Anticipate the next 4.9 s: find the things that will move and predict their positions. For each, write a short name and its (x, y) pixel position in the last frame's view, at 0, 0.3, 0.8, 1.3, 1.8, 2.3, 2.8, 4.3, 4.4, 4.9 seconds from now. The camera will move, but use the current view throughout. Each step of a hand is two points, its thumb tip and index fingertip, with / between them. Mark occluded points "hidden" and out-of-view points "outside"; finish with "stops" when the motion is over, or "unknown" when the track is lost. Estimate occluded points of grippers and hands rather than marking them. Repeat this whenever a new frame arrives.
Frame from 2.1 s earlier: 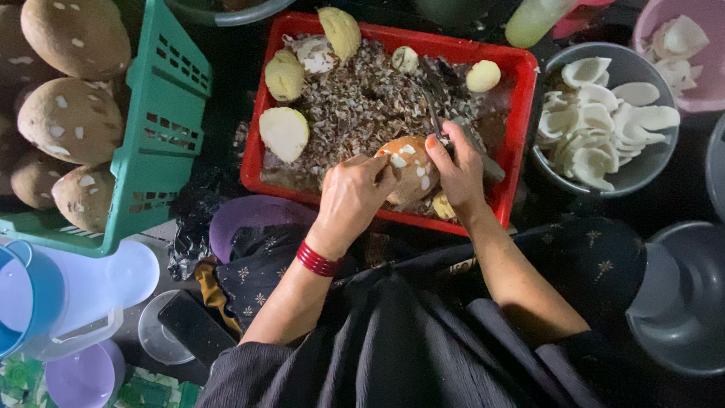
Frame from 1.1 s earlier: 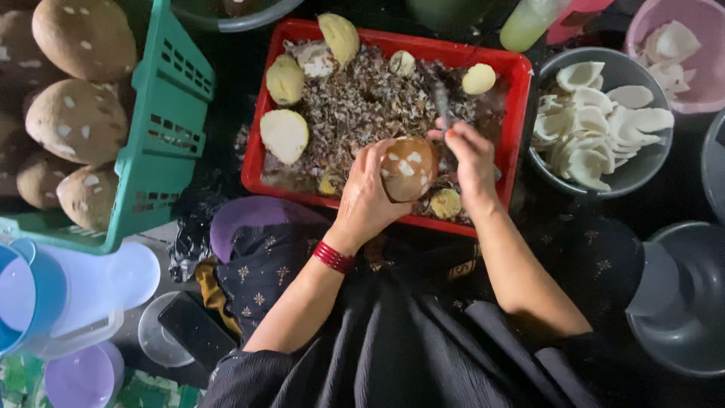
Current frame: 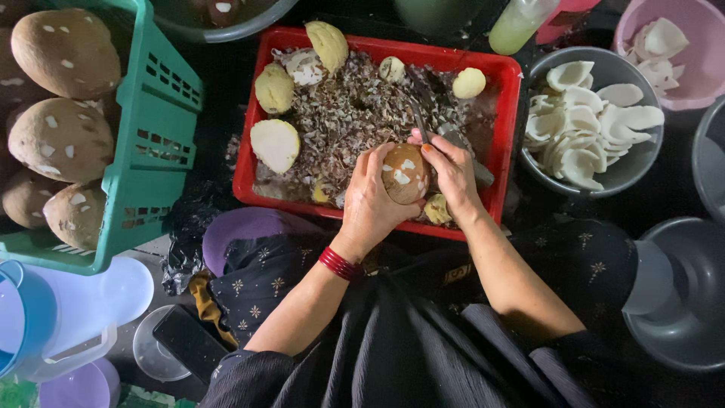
coconut with brown skin and white flesh: (404, 175) (404, 174) (398, 172) (398, 174) (397, 178) (406, 177) (404, 172) (401, 178) (392, 172) (391, 169)
left hand: (421, 207)/(390, 143) (420, 206)/(385, 139) (409, 186)/(386, 141) (420, 198)/(385, 141) (419, 203)/(392, 152) (408, 205)/(401, 148) (412, 201)/(396, 142) (403, 207)/(393, 148) (405, 200)/(412, 161) (407, 188)/(394, 139)
right hand: (427, 145)/(415, 133) (428, 146)/(414, 138) (400, 192)/(396, 187) (415, 165)/(412, 170) (413, 171)/(413, 172) (425, 150)/(417, 146) (415, 144)/(403, 137) (413, 156)/(406, 146) (395, 184)/(405, 160) (402, 169)/(402, 170)

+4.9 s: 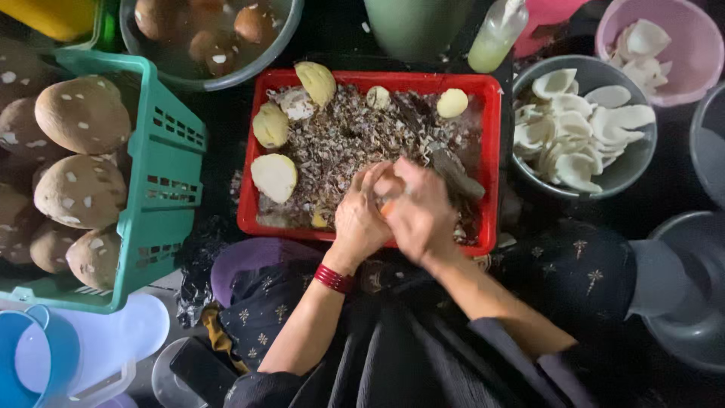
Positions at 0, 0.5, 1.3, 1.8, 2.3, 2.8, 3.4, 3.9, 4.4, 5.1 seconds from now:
coconut with brown skin and white flesh: (386, 190) (398, 201) (399, 198) (390, 196) (387, 191) (401, 199) (386, 193) (400, 199) (399, 194) (396, 191)
dark metal peeling knife: hidden hidden hidden (403, 152) hidden hidden (363, 216) (383, 184) (404, 150) (359, 220)
left hand: (404, 207)/(387, 161) (404, 225)/(393, 169) (405, 228)/(391, 166) (403, 227)/(378, 166) (404, 210)/(389, 169) (407, 222)/(400, 166) (410, 207)/(394, 159) (404, 218)/(393, 174) (411, 228)/(390, 168) (413, 208)/(384, 153)
right hand: (396, 190)/(396, 190) (406, 169)/(396, 166) (412, 173)/(404, 171) (409, 175)/(402, 170) (397, 197)/(394, 183) (411, 176)/(398, 173) (395, 194)/(395, 179) (410, 174)/(401, 175) (405, 166)/(400, 175) (397, 213)/(395, 201)

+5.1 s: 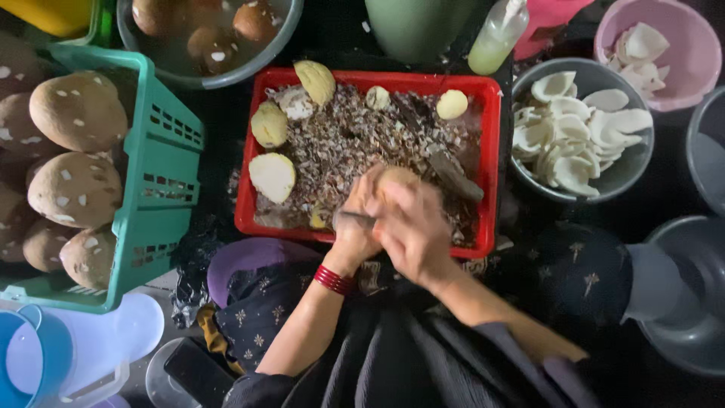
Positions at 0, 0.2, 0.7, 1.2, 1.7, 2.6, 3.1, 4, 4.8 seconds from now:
dark metal peeling knife: (358, 220) (408, 149) hidden hidden hidden hidden hidden hidden (371, 179)
left hand: (412, 208)/(384, 153) (409, 225)/(382, 165) (408, 227)/(380, 170) (408, 231)/(376, 161) (410, 207)/(387, 159) (408, 223)/(385, 161) (403, 218)/(397, 167) (409, 225)/(392, 166) (408, 207)/(401, 164)
right hand: (396, 212)/(394, 201) (407, 166)/(398, 161) (408, 186)/(407, 181) (411, 185)/(408, 183) (401, 190)/(404, 175) (399, 189)/(397, 172) (401, 169)/(396, 161) (409, 174)/(403, 172) (403, 181)/(401, 172)

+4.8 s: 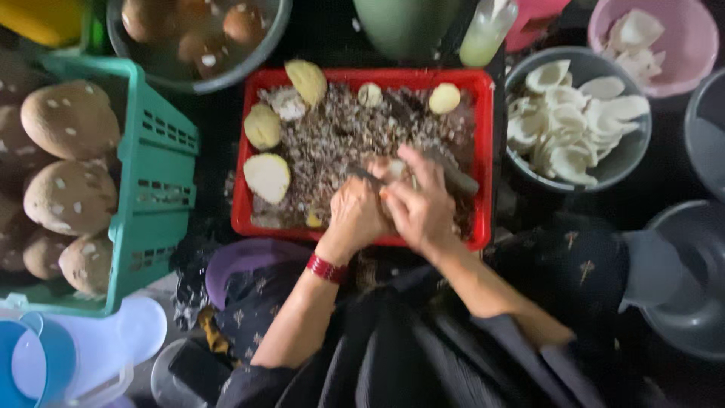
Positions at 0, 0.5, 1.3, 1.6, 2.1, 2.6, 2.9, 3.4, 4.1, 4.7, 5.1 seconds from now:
coconut with brown skin and white flesh: (389, 184) (392, 190) (393, 184) (384, 185) (400, 184) (396, 183) (391, 187) (399, 189) (379, 197) (390, 191) (395, 195)
dark metal peeling knife: (367, 178) (409, 151) (414, 152) (415, 152) (404, 130) (369, 166) (379, 162) (395, 156) (415, 148) (404, 139) (404, 145)
left hand: (404, 205)/(396, 161) (396, 218)/(394, 162) (406, 213)/(391, 163) (391, 209)/(384, 147) (408, 215)/(401, 153) (414, 200)/(408, 152) (400, 224)/(394, 155) (414, 218)/(393, 157) (395, 222)/(345, 186) (408, 217)/(379, 164) (412, 217)/(383, 166)
right hand: (398, 179)/(396, 170) (411, 158)/(404, 158) (409, 166)/(405, 161) (427, 165)/(420, 168) (403, 154)/(400, 155) (406, 167)/(406, 166) (426, 159)/(416, 161) (401, 159)/(394, 157) (427, 165)/(416, 163) (403, 167)/(394, 166) (406, 166)/(400, 163)

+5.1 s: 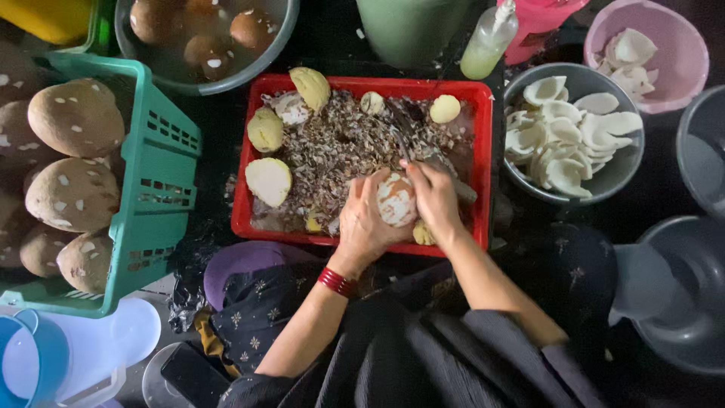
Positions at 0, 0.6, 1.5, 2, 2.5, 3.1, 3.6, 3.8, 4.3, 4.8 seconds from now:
dark metal peeling knife: (404, 152) (361, 202) (375, 185) (394, 169) (409, 155) (377, 185) (402, 154) (414, 144) (368, 188) (402, 157)
left hand: (411, 224)/(383, 172) (403, 206)/(393, 165) (415, 212)/(405, 169) (410, 224)/(398, 176) (403, 226)/(397, 172) (414, 214)/(391, 169) (406, 213)/(392, 165) (410, 225)/(391, 165) (414, 199)/(398, 160) (413, 211)/(389, 168)
right hand: (406, 173)/(400, 170) (395, 203)/(394, 189) (401, 186)/(404, 185) (401, 172)/(393, 172) (416, 168)/(405, 167) (405, 190)/(406, 176) (408, 170)/(404, 163) (415, 168)/(405, 165) (405, 183)/(405, 176) (411, 169)/(404, 163)

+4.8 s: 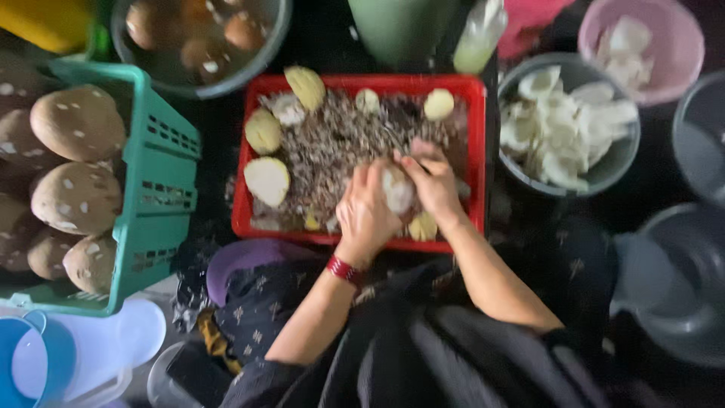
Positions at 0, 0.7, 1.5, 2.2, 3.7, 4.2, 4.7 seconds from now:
dark metal peeling knife: (399, 154) hidden hidden hidden hidden (405, 142) (405, 141)
left hand: (411, 207)/(386, 165) (406, 202)/(390, 160) (408, 216)/(383, 162) (406, 223)/(393, 171) (407, 196)/(386, 152) (406, 213)/(391, 160) (404, 208)/(384, 162)
right hand: (408, 166)/(401, 161) (396, 179)/(397, 176) (411, 173)/(405, 169) (407, 172)/(402, 168) (395, 186)/(393, 168) (407, 164)/(395, 161) (409, 165)/(398, 159)

